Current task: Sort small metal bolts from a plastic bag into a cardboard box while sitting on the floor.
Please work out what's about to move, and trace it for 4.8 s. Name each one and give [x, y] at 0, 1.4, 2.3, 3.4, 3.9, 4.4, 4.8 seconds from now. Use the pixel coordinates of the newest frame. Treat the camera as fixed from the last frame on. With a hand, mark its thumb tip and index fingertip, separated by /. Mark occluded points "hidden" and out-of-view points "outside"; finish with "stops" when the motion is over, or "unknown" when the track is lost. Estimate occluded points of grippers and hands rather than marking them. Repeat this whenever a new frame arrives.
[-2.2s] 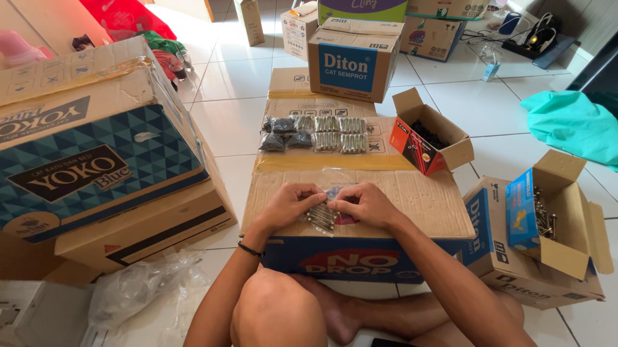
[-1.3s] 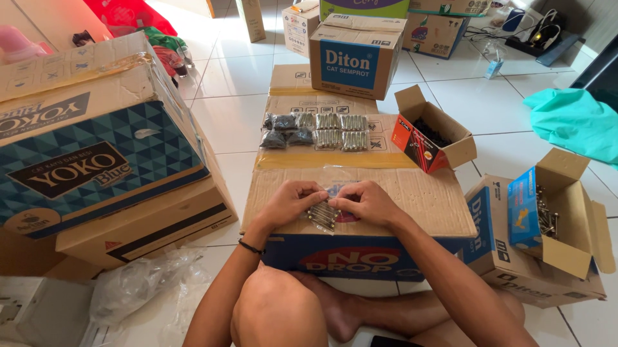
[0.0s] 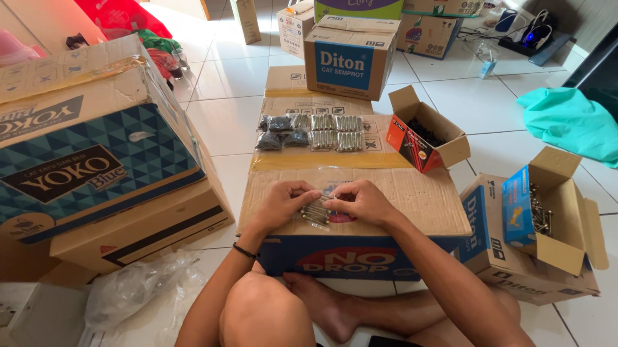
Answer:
right hand: [327, 205]/[328, 206] [328, 204]/[334, 208] [541, 205]/[538, 204] [530, 208]/[530, 204] [537, 210]/[532, 204] [535, 205]/[538, 208] [529, 204]/[533, 207]

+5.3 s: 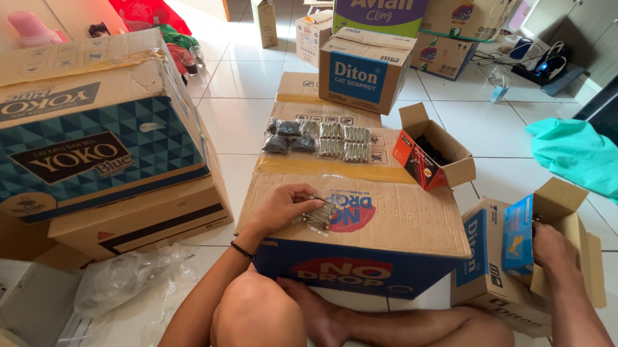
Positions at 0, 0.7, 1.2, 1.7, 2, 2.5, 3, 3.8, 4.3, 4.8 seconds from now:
metal bolt: hidden hidden hidden hidden hidden hidden hidden [524, 185] [362, 206] [367, 173]
right hand: [529, 237]/[528, 233] [524, 236]/[525, 231] [528, 236]/[535, 240] [544, 227]/[544, 224] [546, 224]/[546, 223] [542, 226]/[545, 224] [549, 231]/[547, 222] [532, 177]/[545, 177] [366, 211]/[366, 202] [369, 183]/[370, 165]

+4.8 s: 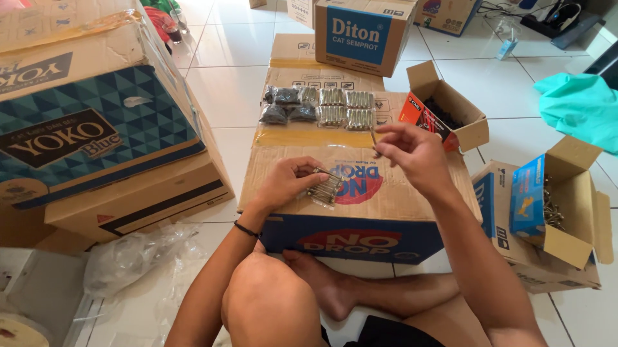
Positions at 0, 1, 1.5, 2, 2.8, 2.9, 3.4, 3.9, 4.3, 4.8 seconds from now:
metal bolt: [374, 141] [366, 123] [348, 137] [353, 129] [329, 170] hidden hidden hidden hidden hidden
right hand: [377, 151]/[377, 131] [363, 128]/[363, 105] [354, 128]/[361, 98] [354, 121]/[355, 96] [331, 155]/[320, 141] [332, 162]/[319, 143] [456, 142]/[452, 129] [547, 202]/[550, 195] [536, 210]/[537, 196] [531, 199]/[534, 192]

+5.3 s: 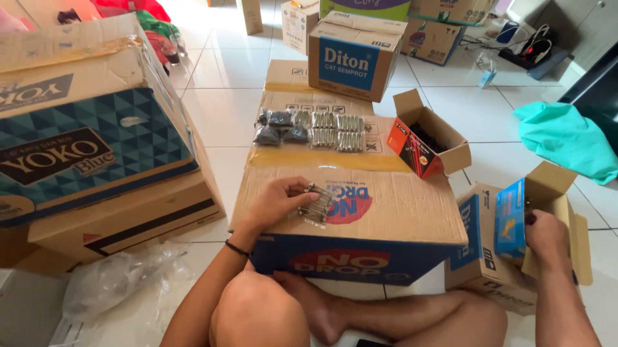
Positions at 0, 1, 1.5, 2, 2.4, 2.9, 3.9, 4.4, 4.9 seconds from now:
metal bolt: hidden hidden hidden [377, 151] [329, 167] [326, 178] hidden hidden hidden
left hand: [316, 194]/[313, 192] [317, 196]/[313, 195] [315, 198]/[312, 194] [314, 199]/[313, 190] [314, 200]/[312, 190] [315, 200]/[313, 190] [308, 187]/[310, 181] stops
right hand: [527, 222]/[526, 223] [539, 221]/[541, 208] [553, 217]/[553, 202] [385, 147]/[390, 129] [328, 159]/[330, 145] [324, 171]/[316, 163] [322, 189]/[320, 183] [317, 189]/[315, 184] [324, 191]/[318, 183]

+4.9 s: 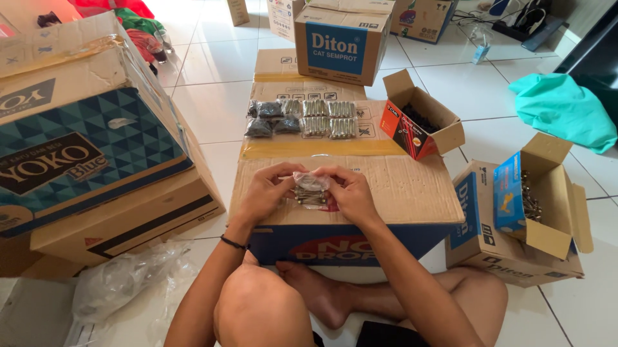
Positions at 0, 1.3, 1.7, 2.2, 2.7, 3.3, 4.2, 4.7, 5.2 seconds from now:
clear plastic bag of bolts: [311, 190] [336, 115] hidden hidden hidden hidden [348, 108] stops
small empty clear plastic bag: hidden hidden hidden hidden [187, 287] [183, 260] [312, 131] stops
left hand: [301, 177]/[304, 168] [289, 172]/[282, 141] [289, 171]/[287, 142] [201, 179]/[196, 166] [207, 286]/[197, 272] [165, 248]/[185, 239] [295, 125]/[309, 98] [304, 128]/[299, 114] [312, 140]/[309, 119]
right hand: [321, 179]/[315, 171] [332, 113]/[333, 111] [312, 113]/[315, 92] [310, 131]/[319, 109] [311, 131]/[320, 107] [313, 131]/[323, 106] [321, 128]/[318, 128] [322, 123]/[318, 124] [309, 133]/[318, 133]

